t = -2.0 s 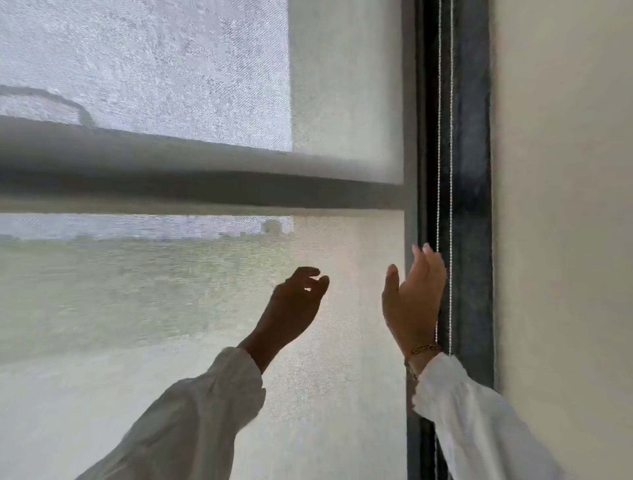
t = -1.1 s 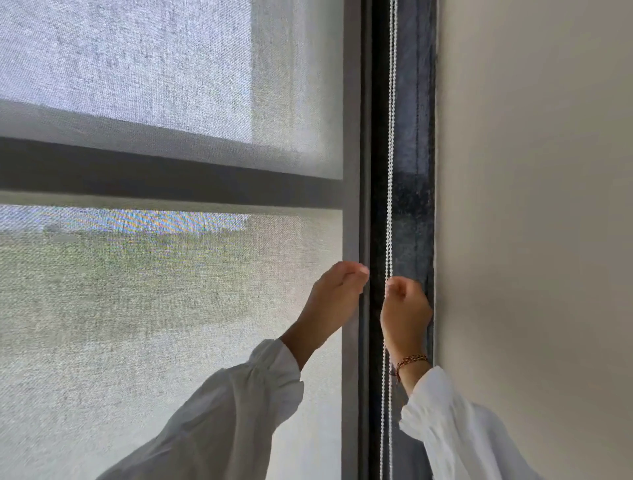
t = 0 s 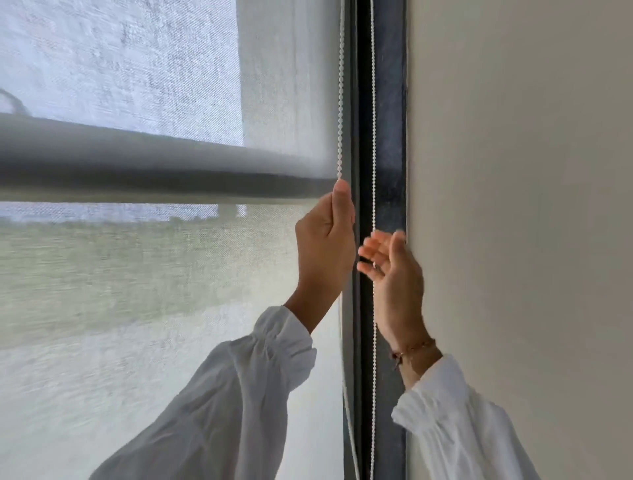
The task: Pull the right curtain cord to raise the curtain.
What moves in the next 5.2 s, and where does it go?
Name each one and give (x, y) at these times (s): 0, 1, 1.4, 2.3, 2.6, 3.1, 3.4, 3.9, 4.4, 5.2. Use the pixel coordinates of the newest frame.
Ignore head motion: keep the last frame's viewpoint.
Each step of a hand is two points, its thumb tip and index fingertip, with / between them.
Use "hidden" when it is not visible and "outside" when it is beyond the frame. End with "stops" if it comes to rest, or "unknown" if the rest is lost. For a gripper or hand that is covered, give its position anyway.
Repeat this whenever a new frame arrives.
white beaded blind cord: (342, 213) (440, 291) (392, 368) (387, 330) (358, 301) (290, 265) (296, 306) (334, 281) (267, 330) (334, 307)
grey roller blind: (173, 228) (132, 261) (149, 267) (149, 258) (145, 259) (139, 255) (136, 259) (141, 262) (140, 253) (149, 248)
left hand: (340, 182)/(347, 228) (337, 348)/(377, 340) (376, 225)/(410, 244) (379, 387)/(392, 448) (332, 292)/(358, 284) (320, 230)/(343, 269) (331, 299)/(353, 343) (328, 358)/(360, 391) (313, 212)/(333, 226) (355, 353)/(368, 406)
right hand: (398, 231)/(370, 230) (420, 247)/(399, 294) (376, 416)/(370, 459) (397, 165)/(372, 207) (364, 279)/(345, 306) (345, 347)/(312, 366) (378, 241)/(347, 243) (370, 191)/(344, 233) (303, 362)/(289, 398) (353, 190)/(331, 207)

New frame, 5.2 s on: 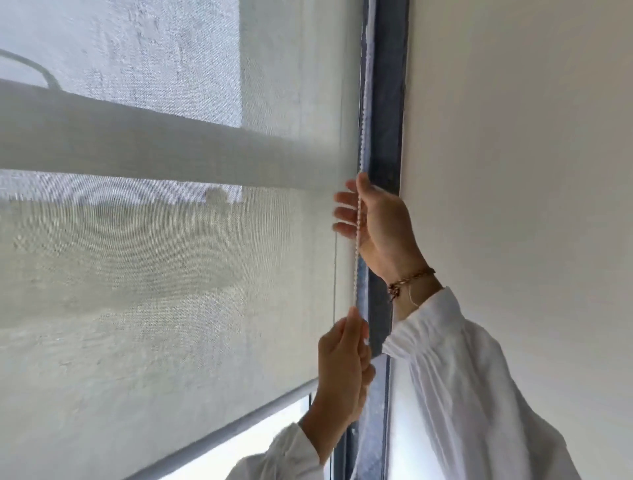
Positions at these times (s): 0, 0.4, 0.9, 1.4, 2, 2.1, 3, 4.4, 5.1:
white beaded blind cord: (357, 247) (389, 226) (344, 271) (367, 230) (397, 237) (402, 234) (380, 227) (379, 209) (386, 207)
grey roller blind: (178, 218) (184, 217) (184, 204) (189, 185) (196, 165) (198, 162) (180, 119) (144, 34) outside
left hand: (356, 306)/(366, 342) (347, 292)/(359, 290) (338, 153)/(362, 177) (358, 189)/(373, 226) (352, 277)/(383, 298) (336, 245)/(368, 252) (377, 236)/(388, 270) (376, 196)/(389, 239) (374, 237)/(389, 273)
right hand: (360, 173)/(341, 187) (403, 162)/(377, 203) (340, 323)/(331, 356) (400, 230)/(356, 236) (415, 177)/(389, 190) (416, 192)/(392, 204) (418, 201)/(399, 196) (412, 235)/(380, 229) (387, 160)/(385, 142)

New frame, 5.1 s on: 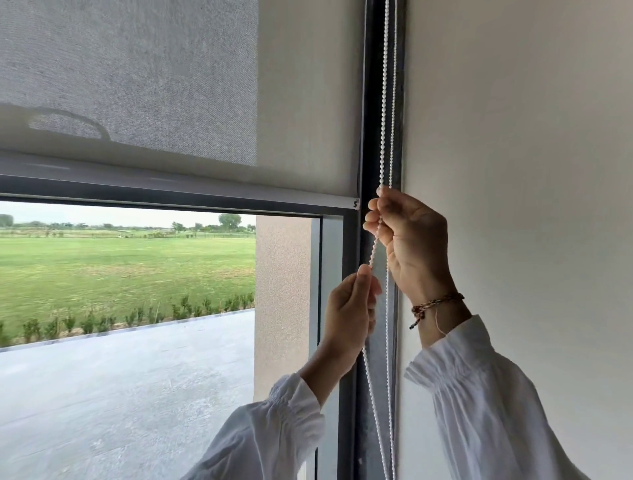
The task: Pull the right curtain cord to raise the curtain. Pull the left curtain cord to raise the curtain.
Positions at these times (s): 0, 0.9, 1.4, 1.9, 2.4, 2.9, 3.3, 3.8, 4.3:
white beaded blind cord: (376, 240) (346, 226) hidden hidden hidden hidden hidden hidden hidden
grey roller blind: (183, 99) (192, 135) (192, 135) (192, 135) hidden hidden hidden hidden hidden
left hand: (366, 266)/(379, 297) (300, 272)/(306, 265) outside unknown
right hand: (376, 201)/(373, 188) (327, 233)/(337, 217) outside unknown

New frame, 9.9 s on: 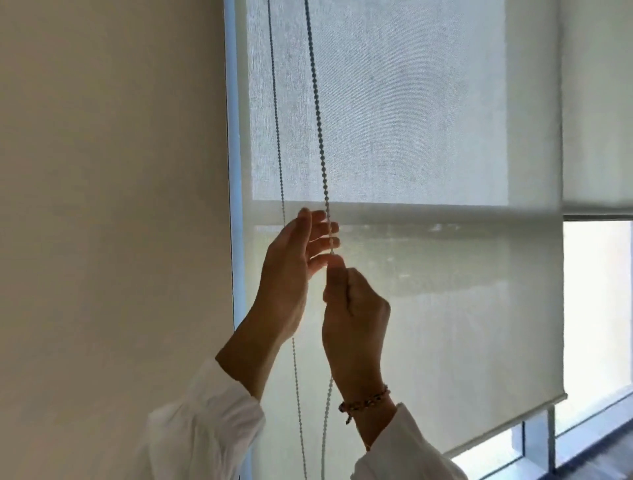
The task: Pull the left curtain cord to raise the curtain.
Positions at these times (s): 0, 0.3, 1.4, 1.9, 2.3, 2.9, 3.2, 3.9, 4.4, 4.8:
white beaded blind cord: (331, 247) (332, 253) (322, 265) (311, 278) (298, 275) (346, 250) (338, 271) (313, 280) (328, 263) (321, 285)
grey roller blind: (405, 223) (402, 224) (396, 231) (397, 230) (396, 207) (408, 190) (408, 177) (401, 174) (397, 177) (397, 166)
left hand: (307, 212)/(336, 217) (322, 207)/(337, 251) (264, 286)/(310, 286) (299, 207)/(324, 246) (305, 281)/(315, 324) (287, 304)/(333, 322) (300, 200)/(341, 212) (320, 296)/(322, 342) (322, 335)/(349, 363) (297, 211)/(330, 218)
right hand: (333, 261)/(328, 302) (341, 320)/(344, 364) (326, 244)/(313, 292) (325, 318)/(315, 358) (336, 220)/(344, 206) (351, 176)/(331, 205) (343, 304)/(321, 315) (332, 224)/(318, 225) (329, 205)/(311, 229) (323, 316)/(308, 334)

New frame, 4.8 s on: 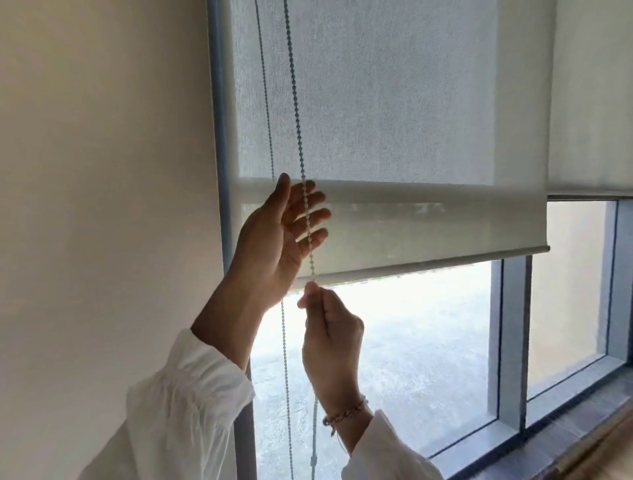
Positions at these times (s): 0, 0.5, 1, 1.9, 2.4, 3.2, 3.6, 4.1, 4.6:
white beaded blind cord: (312, 257) (282, 224) (289, 243) (310, 240) (310, 233) (300, 223) (321, 232) (325, 230) (317, 227)
grey roller blind: (388, 137) (387, 131) (385, 118) (394, 101) (394, 100) (396, 73) (398, 67) (393, 59) (392, 54)
left hand: (287, 183)/(321, 191) (271, 182)/(291, 221) (292, 264)/(297, 306) (277, 198)/(311, 196) (285, 148)/(300, 178) (305, 251)/(313, 291) (323, 276)/(329, 311) (327, 307)/(328, 345) (320, 304)/(317, 337)
right hand: (314, 287)/(299, 305) (366, 237)/(326, 243) (297, 140)/(289, 143) (308, 257)/(291, 278) (317, 250)/(300, 276) (296, 108)/(280, 118) (313, 124)/(300, 134) (315, 169)/(307, 173) (309, 160)/(293, 172)

